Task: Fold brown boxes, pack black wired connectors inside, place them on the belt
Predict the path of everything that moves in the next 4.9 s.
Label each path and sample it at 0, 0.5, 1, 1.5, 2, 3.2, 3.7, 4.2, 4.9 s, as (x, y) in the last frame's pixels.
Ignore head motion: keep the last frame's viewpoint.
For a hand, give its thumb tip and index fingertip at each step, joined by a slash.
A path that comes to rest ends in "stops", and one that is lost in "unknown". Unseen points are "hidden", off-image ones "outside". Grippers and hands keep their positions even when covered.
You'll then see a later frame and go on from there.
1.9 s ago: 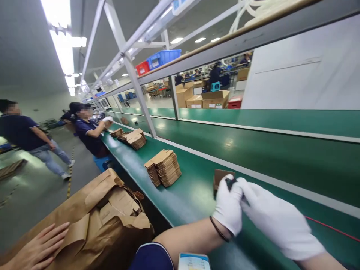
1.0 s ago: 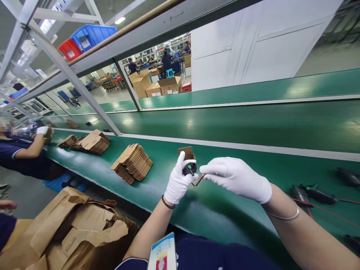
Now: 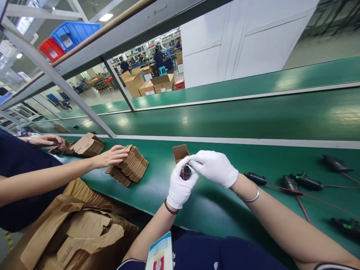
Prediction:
small brown cardboard box: (181, 154) (181, 154) (181, 154) (181, 154) (181, 154) hidden hidden (182, 142) (159, 116)
black connector with red wire: (186, 173) (183, 168) (189, 177) (186, 171) (184, 161) hidden hidden hidden hidden
left hand: (197, 173)/(189, 158) (190, 168)/(188, 161) (202, 181)/(194, 159) (196, 169)/(181, 156) (185, 163)/(173, 150) unknown
right hand: (193, 158)/(191, 161) (192, 172)/(190, 172) (192, 167)/(193, 174) (184, 177)/(183, 168) (183, 156)/(177, 156) unknown

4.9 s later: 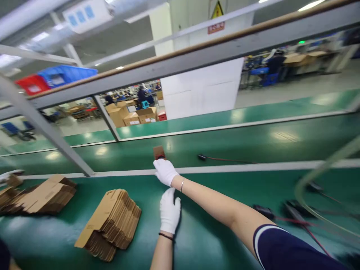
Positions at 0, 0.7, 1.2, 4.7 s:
small brown cardboard box: (159, 154) (173, 168) stops
black connector with red wire: (263, 212) (247, 213) (212, 214) (224, 258)
left hand: (176, 198)/(175, 189) (216, 225)/(214, 209) (221, 219)/(213, 207) outside/(231, 239)
right hand: (157, 173)/(156, 165) (248, 216)/(240, 202) (216, 212)/(206, 197) (216, 244)/(217, 244)

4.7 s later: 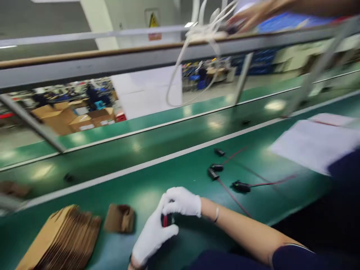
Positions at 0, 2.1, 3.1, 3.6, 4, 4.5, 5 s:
small brown cardboard box: (120, 219) (124, 204) (123, 152) stops
small brown cardboard box: hidden hidden (21, 250) (141, 201) (149, 206) (151, 190) (152, 192)
left hand: (175, 226)/(172, 203) (137, 215)/(124, 196) (77, 208)/(73, 198) (138, 189)/(128, 191) (124, 195)/(132, 199) (144, 185)/(146, 186) (146, 192)/(149, 190)
right hand: (161, 211)/(163, 212) (138, 206)/(138, 207) (142, 166)/(139, 163) unknown

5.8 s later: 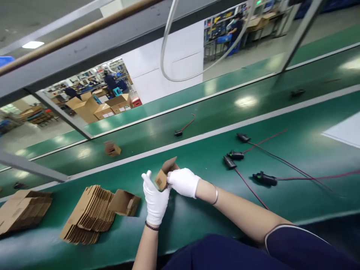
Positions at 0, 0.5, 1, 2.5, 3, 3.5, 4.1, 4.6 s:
small brown cardboard box: (166, 174) (158, 175) (158, 175) (158, 175) (158, 175) (158, 175) (153, 175) (153, 175)
black connector with red wire: (229, 162) (230, 160) (177, 180) (142, 189) (161, 197) (155, 187) (154, 180) hidden
left hand: (166, 183)/(146, 171) (162, 190)/(141, 181) (184, 181)/(173, 169) (154, 183)/(151, 177) unknown
right hand: (169, 185)/(166, 184) (222, 162)/(231, 163) (181, 177)/(177, 168) (170, 189)/(169, 190) (169, 184)/(168, 186) (160, 195)/(159, 195) (159, 173)/(158, 174) (163, 178)/(164, 181)

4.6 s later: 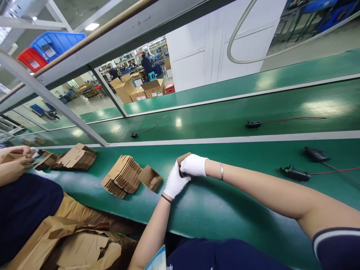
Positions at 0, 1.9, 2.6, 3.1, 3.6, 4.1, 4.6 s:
small brown cardboard box: (183, 163) (126, 128) stops
small brown cardboard box: (150, 178) (150, 178) (150, 178) (150, 178) (150, 178) (150, 178) (194, 162)
black connector with red wire: (253, 124) (205, 136) (223, 177) (182, 161) (206, 181) (191, 167) (195, 161)
left hand: (190, 176)/(184, 159) (201, 154)/(197, 140) (217, 186)/(204, 156) (180, 158)/(180, 151) unknown
right hand: (189, 169)/(189, 172) (198, 141)/(195, 131) (200, 151)/(198, 153) (197, 175)/(195, 176) (199, 159)/(196, 163) (192, 166)/(186, 161) (196, 161)/(195, 161)

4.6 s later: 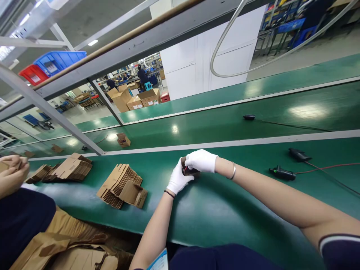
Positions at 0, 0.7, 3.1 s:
small brown cardboard box: (188, 167) (190, 145) (155, 133)
black connector with red wire: (283, 174) (283, 174) (187, 179)
left hand: (194, 176)/(186, 158) (174, 174)/(169, 164) (201, 184)/(190, 163)
right hand: (190, 166)/(190, 166) (192, 153)/(189, 154) (190, 173)/(189, 177)

